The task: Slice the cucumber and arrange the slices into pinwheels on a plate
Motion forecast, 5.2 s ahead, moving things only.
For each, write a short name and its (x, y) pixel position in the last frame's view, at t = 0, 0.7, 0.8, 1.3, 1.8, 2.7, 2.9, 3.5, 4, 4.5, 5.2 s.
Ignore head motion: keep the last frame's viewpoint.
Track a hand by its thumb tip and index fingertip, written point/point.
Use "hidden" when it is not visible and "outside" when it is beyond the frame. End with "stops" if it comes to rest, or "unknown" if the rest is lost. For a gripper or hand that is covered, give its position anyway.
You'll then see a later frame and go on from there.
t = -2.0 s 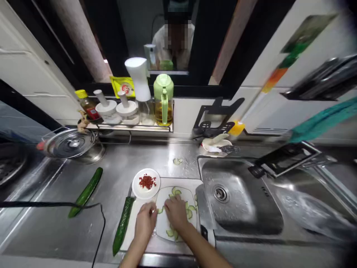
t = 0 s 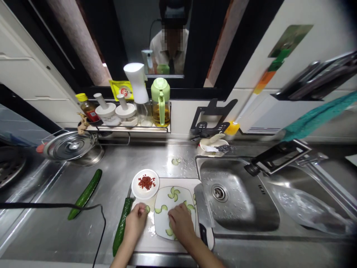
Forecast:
crescent cucumber slice: (148, 208) (162, 216) (162, 215) (163, 211) (160, 207) stops
left hand: (145, 210)/(146, 209) (160, 208)/(160, 217) (161, 207)/(160, 216) (163, 211)/(160, 207) (157, 206)/(159, 203) (157, 205)/(160, 204) (157, 205)/(160, 204) (157, 205)/(159, 207) (158, 204)/(160, 207) (147, 201)/(149, 201) (138, 186)/(139, 185)
right hand: (172, 215)/(169, 217) (168, 214)/(166, 217) (168, 214)/(167, 217) (171, 217)/(168, 214) (168, 213)/(165, 214) (168, 210)/(165, 212) (167, 210)/(164, 212) (166, 210)/(163, 213) (170, 211)/(166, 214) (184, 218)/(180, 219) (188, 224)/(184, 226)

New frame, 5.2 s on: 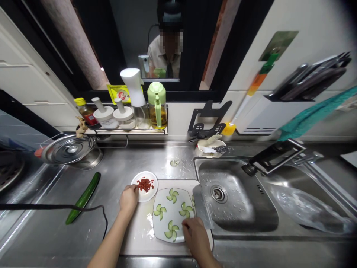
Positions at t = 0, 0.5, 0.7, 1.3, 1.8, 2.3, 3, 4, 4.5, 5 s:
small red chili piece: hidden (138, 191) (149, 201) hidden hidden (159, 212) stops
small red chili piece: hidden hidden hidden hidden hidden hidden hidden (138, 188) (172, 197) (173, 197)
left hand: (136, 188)/(138, 187) (136, 192)/(138, 193) (145, 202)/(148, 203) (157, 212)/(160, 216) (156, 212)/(160, 215) (156, 213)/(159, 216) (153, 211)/(155, 213) (136, 189)/(137, 190) (168, 197)/(171, 199) (170, 196)/(172, 199)
right hand: (187, 225)/(182, 227) (185, 226)/(181, 227) (184, 225)/(180, 227) (166, 212)/(164, 215) (164, 211)/(162, 214) (164, 212)/(161, 214) (167, 212)/(164, 213) (176, 216)/(172, 218) (180, 206)/(176, 204) (178, 204)/(174, 196)

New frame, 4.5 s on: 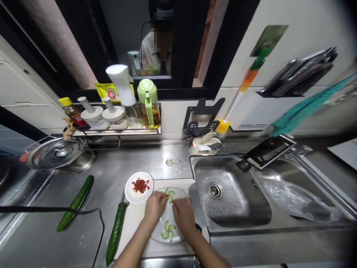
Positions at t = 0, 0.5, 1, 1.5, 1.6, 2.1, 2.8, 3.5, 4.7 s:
small red chili piece: hidden hidden hidden hidden hidden hidden (160, 199) (184, 211) (184, 210)
left hand: (164, 197)/(167, 199) (166, 196)/(168, 199) (166, 196)/(168, 198) (151, 196)/(153, 196) (141, 196)/(143, 196) (135, 192)/(136, 193) (157, 200)/(160, 201) (182, 211)/(184, 215) (181, 212)/(183, 215)
right hand: (176, 205)/(172, 204) (174, 203)/(170, 196) (174, 202)/(170, 196) (178, 205)/(173, 201) (178, 207)/(173, 203) (176, 209)/(171, 206) (193, 213)/(187, 208) (192, 216)/(186, 213) (189, 216)/(184, 211)

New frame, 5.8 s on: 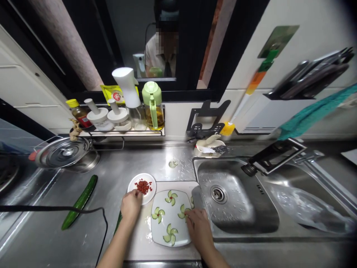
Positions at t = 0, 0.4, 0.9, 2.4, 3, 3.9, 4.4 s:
small red chili piece: hidden (140, 194) (167, 230) (170, 237) stops
left hand: (140, 192)/(140, 195) (139, 195)/(140, 197) (165, 229)/(167, 235) (166, 234)/(169, 239) (152, 224)/(150, 218) (156, 227)/(153, 218) (150, 228)/(151, 218)
right hand: (189, 216)/(184, 214) (190, 218)/(184, 215) (185, 227)/(179, 225) (179, 240)/(172, 236) (195, 226)/(193, 213) (194, 218)/(191, 216) (188, 226)/(192, 212)

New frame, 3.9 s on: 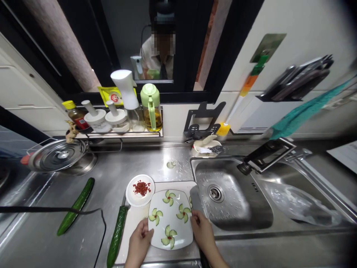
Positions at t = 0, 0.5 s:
right hand: (192, 217)/(189, 216) (187, 225)/(191, 211)

